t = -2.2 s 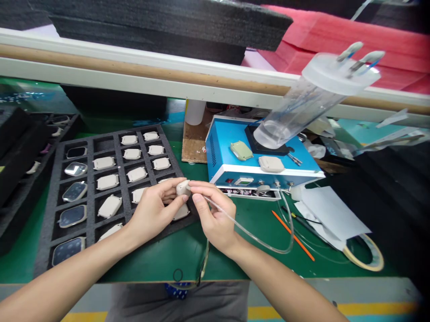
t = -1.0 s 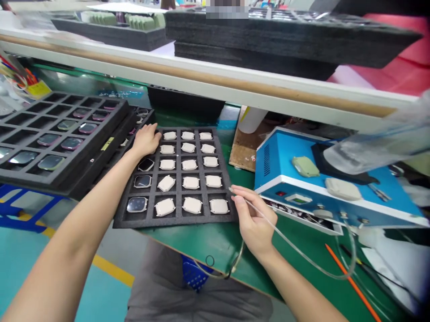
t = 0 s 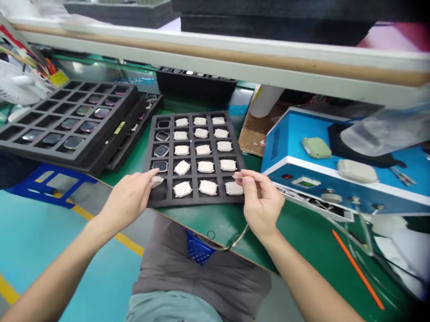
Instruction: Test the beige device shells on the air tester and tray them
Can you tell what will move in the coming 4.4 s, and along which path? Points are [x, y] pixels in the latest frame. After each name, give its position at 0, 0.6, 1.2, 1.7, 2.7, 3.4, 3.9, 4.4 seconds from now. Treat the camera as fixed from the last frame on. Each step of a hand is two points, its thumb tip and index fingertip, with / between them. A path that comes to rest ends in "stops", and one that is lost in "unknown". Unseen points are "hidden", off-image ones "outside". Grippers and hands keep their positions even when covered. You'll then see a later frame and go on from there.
clear air hose with nozzle: [316, 210] [330, 225] [314, 218] [312, 217] [312, 216] [317, 220] stops
beige device shell: [156, 181] [230, 158] [236, 166] [237, 165] [238, 164] stops
left hand: [157, 183]/[164, 174] [238, 157]/[234, 149] [244, 166]/[240, 159] [245, 167]/[242, 159] [246, 167]/[243, 159] [247, 166]/[241, 157] stops
right hand: [246, 177]/[239, 174] [260, 171]/[253, 164] [251, 172]/[248, 163] [251, 172]/[250, 163] [252, 172]/[248, 165] stops

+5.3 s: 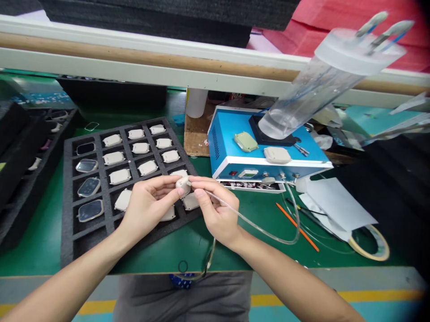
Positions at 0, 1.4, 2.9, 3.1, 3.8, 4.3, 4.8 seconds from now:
clear air hose with nozzle: [267, 234] [267, 235] [278, 235] [279, 232] [281, 230] [275, 237] [268, 234]
beige device shell: [183, 186] [183, 187] [93, 243] stops
beige device shell: [91, 210] [91, 210] [86, 202] [144, 187] [132, 190] [187, 185] [186, 188]
left hand: [191, 190]/[186, 178] [192, 190]/[186, 179] [97, 200]/[104, 189] [146, 184]/[145, 170] [140, 186]/[134, 173] [192, 190]/[187, 176] [193, 193]/[189, 178]
right hand: [198, 191]/[190, 188] [197, 191]/[190, 188] [195, 200]/[188, 195] [198, 195]/[190, 191] [199, 190]/[192, 187] [203, 190]/[195, 187] [203, 191]/[195, 187]

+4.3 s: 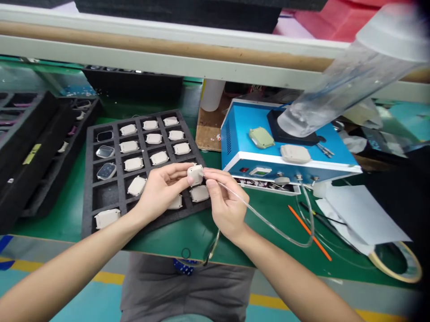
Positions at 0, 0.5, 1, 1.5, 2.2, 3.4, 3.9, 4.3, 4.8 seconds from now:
clear air hose with nozzle: [281, 233] [273, 230] [271, 230] [273, 230] [276, 231] [278, 232] [276, 232] [277, 232] [277, 238]
beige device shell: [196, 174] [194, 177] [193, 178] [194, 177] [194, 174] [194, 175] [194, 175] [194, 176] [184, 170]
left hand: [200, 180]/[196, 167] [201, 184]/[198, 169] [201, 185]/[198, 170] [202, 183]/[199, 170] [201, 181]/[198, 168] [201, 181]/[197, 169] [200, 182]/[197, 169] [200, 182]/[197, 169] [179, 171]/[180, 158]

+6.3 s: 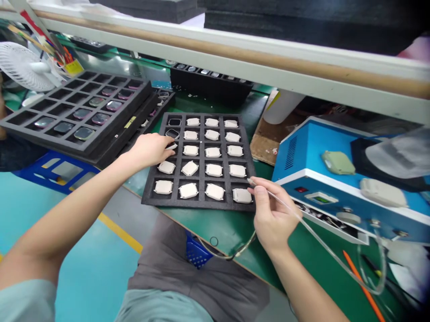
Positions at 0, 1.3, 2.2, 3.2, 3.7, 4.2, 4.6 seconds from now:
clear air hose with nozzle: [331, 252] [328, 235] [325, 236] [333, 242] stops
beige device shell: [171, 147] [250, 169] [250, 170] [248, 167] stops
left hand: [172, 150]/[172, 144] [259, 178]/[257, 164] [257, 178]/[257, 163] stops
right hand: [257, 187]/[253, 183] [266, 179]/[267, 173] [264, 179]/[263, 172] [265, 176]/[261, 171] stops

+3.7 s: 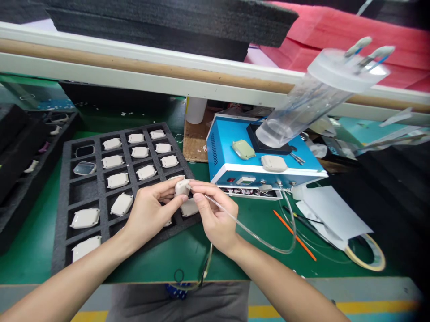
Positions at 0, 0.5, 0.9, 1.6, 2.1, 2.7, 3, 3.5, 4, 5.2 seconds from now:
clear air hose with nozzle: [265, 243] [265, 244] [265, 244] [265, 244] [267, 255] [266, 253] [269, 250] [273, 247] [267, 241] [265, 242]
beige device shell: [182, 188] [182, 189] [183, 188] [181, 188] [168, 182] [86, 190] stops
beige device shell: [85, 168] [85, 168] [85, 168] [85, 168] [85, 168] [84, 173] [83, 165] [176, 181] [184, 189] [186, 189]
left hand: [192, 195]/[187, 178] [192, 195]/[188, 178] [191, 195]/[187, 178] [190, 195]/[187, 178] [159, 188]/[163, 177] [77, 179]/[84, 166] [82, 170]/[88, 163] [183, 183]/[181, 169] [193, 195]/[187, 184] [196, 197]/[192, 183]
right hand: [197, 194]/[191, 193] [197, 194]/[190, 193] [197, 194]/[190, 193] [197, 195]/[190, 192] [197, 203]/[192, 200] [193, 206]/[188, 204] [195, 205]/[190, 201] [207, 192]/[202, 190] [203, 195]/[197, 191] [202, 195]/[196, 191]

